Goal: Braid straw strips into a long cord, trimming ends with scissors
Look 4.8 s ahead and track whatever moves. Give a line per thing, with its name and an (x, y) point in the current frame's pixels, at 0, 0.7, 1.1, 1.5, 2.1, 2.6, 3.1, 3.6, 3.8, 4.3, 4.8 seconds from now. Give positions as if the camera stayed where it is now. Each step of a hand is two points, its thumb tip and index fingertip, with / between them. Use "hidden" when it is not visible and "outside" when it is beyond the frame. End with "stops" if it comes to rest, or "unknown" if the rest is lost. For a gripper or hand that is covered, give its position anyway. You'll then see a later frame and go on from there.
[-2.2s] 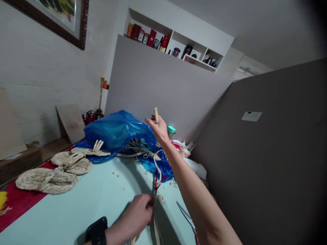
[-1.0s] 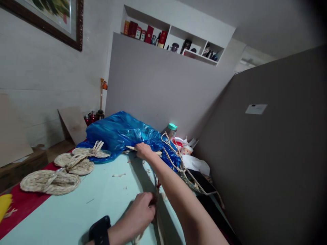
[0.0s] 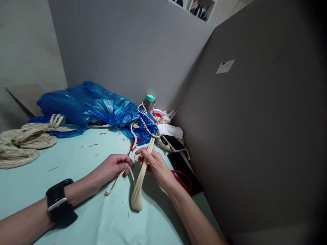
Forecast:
braided straw cord: (134, 145) (134, 145) (134, 140) (133, 144) (133, 137) (134, 137) (134, 137) (134, 141) (134, 140) (133, 144) (134, 144)
wide pale straw husk: (143, 173) (136, 175) (134, 174) (135, 173) (134, 174) (134, 172) (142, 172) (187, 141) (192, 148) (188, 165) (188, 165)
thin straw strip: hidden hidden hidden hidden hidden hidden hidden (133, 169) (128, 179) stops
left hand: (133, 166)/(134, 166) (133, 168)/(135, 169) (136, 167)/(132, 170) (133, 167)/(130, 171) (137, 168)/(134, 172) (134, 166)/(131, 172) (132, 170)/(136, 172) (134, 171)/(133, 175) (134, 170)/(134, 174) stops
right hand: (143, 149)/(137, 155) (135, 150)/(137, 145) (133, 149)/(137, 143) (136, 164)/(136, 161) (133, 163)/(135, 161) (131, 169)/(132, 160) (138, 165)/(138, 166) (180, 134)/(181, 137) (186, 137)/(188, 139) (130, 164)/(134, 167) (142, 156)/(142, 159)

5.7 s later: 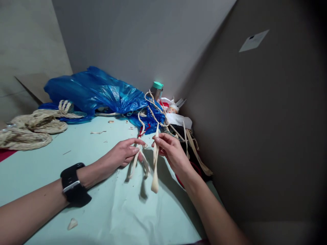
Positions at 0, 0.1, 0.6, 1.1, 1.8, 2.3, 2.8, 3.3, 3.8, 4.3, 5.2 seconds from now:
thin straw strip: (156, 161) (158, 163) (149, 185) (144, 188) (116, 189) (113, 192) (115, 197) (108, 192) (102, 187) (112, 191) (105, 195)
left hand: (142, 148)/(144, 146) (141, 146)/(141, 140) (141, 148)/(138, 151) (143, 148)/(143, 147) (143, 152)/(148, 149) (143, 155)/(147, 154) (139, 152)/(140, 156) (139, 167)/(145, 171) (143, 149)/(142, 150) (140, 154)/(138, 160) (144, 154)/(142, 156)
right hand: (153, 138)/(153, 143) (154, 140)/(156, 144) (144, 155)/(148, 164) (142, 158)/(145, 166) (143, 152)/(143, 147) (138, 148)/(142, 155) (136, 148)/(140, 156) (140, 151)/(140, 153) (140, 149)/(140, 154) (145, 155)/(146, 159) (139, 150)/(139, 157)

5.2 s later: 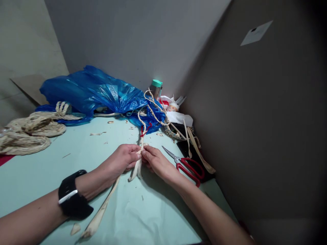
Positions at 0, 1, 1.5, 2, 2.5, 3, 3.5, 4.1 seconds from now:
thin straw strip: (108, 198) (153, 198) (159, 197) (156, 197) (162, 173) hidden hidden (174, 192)
left hand: (146, 155)/(144, 157) (148, 162)/(139, 173) (149, 153)/(148, 157) (145, 156)/(141, 165) (147, 157)/(146, 158) (140, 156)/(138, 166) (145, 169)/(143, 177) (148, 153)/(143, 159)
right hand: (141, 150)/(141, 158) (141, 153)/(143, 162) (141, 154)/(142, 164) (149, 157)/(150, 165) (148, 148)/(147, 155) (143, 155)/(149, 165) (142, 157)/(136, 160) (141, 155)/(143, 151)

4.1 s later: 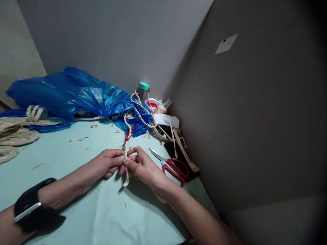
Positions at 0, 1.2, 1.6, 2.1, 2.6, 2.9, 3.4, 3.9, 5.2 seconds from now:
thin straw strip: (157, 195) (148, 186) (148, 183) (149, 185) (156, 189) (155, 188) (152, 188) (150, 188) hidden
thin straw strip: (174, 140) (165, 134) (164, 133) (164, 132) (145, 192) (140, 198) (128, 208) (115, 209) (121, 219)
left hand: (132, 157)/(127, 163) (130, 155)/(127, 160) (130, 156)/(128, 160) (130, 157)/(128, 162) (128, 157)/(125, 164) (131, 156)/(132, 162) (131, 159)/(130, 162) (128, 163)/(128, 164) (126, 165)/(120, 172)
right hand: (125, 160)/(127, 155) (172, 138)/(173, 136) (169, 136)/(169, 137) (171, 136)/(169, 137) (135, 170)/(132, 173) (135, 179)/(133, 183) (129, 185)/(129, 189) (128, 161)/(129, 160) (125, 184)/(125, 177)

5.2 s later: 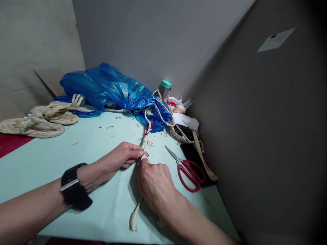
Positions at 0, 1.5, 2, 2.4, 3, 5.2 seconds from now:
wide pale straw husk: (201, 157) (201, 157) (201, 157) (201, 157) (201, 157) (190, 158)
thin straw strip: hidden hidden (116, 182) (97, 185) (110, 181) hidden
thin straw strip: (138, 203) hidden hidden (173, 195) (164, 193) hidden
left hand: (146, 156)/(140, 161) (140, 164)/(138, 172) (140, 148)/(136, 157) (132, 175)/(140, 177) (149, 155)/(148, 156) unknown
right hand: (142, 173)/(142, 167) (141, 153)/(142, 168) (142, 153)/(148, 168) (141, 158)/(136, 162) (143, 152)/(145, 163) (187, 136)/(185, 139)

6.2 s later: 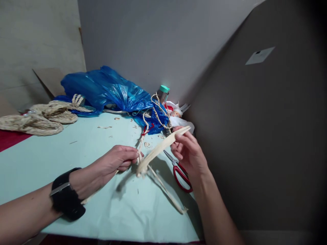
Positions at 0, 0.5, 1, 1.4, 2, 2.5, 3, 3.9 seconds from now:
wide pale straw husk: (162, 146) (145, 153) (145, 165) (147, 166) (147, 159) (149, 163) (149, 169) (150, 166)
thin straw strip: (85, 201) (87, 200) (89, 198) stops
thin straw strip: (165, 190) (164, 189) (169, 200) (171, 203) (164, 193) (167, 197) (170, 200) (173, 204)
left hand: (141, 159)/(140, 160) (140, 158)/(138, 158) (142, 152)/(133, 156) (143, 153)/(137, 157) (145, 156)/(142, 156) (145, 153)/(141, 156) (143, 154)/(142, 157) (143, 157)/(139, 158)
right hand: (176, 134)/(175, 131) (154, 163)/(140, 161) (153, 171)/(145, 177) (143, 163)/(147, 156) (146, 151)/(148, 154) (142, 154)/(147, 153) (138, 159)/(146, 158) (142, 154)/(142, 152)

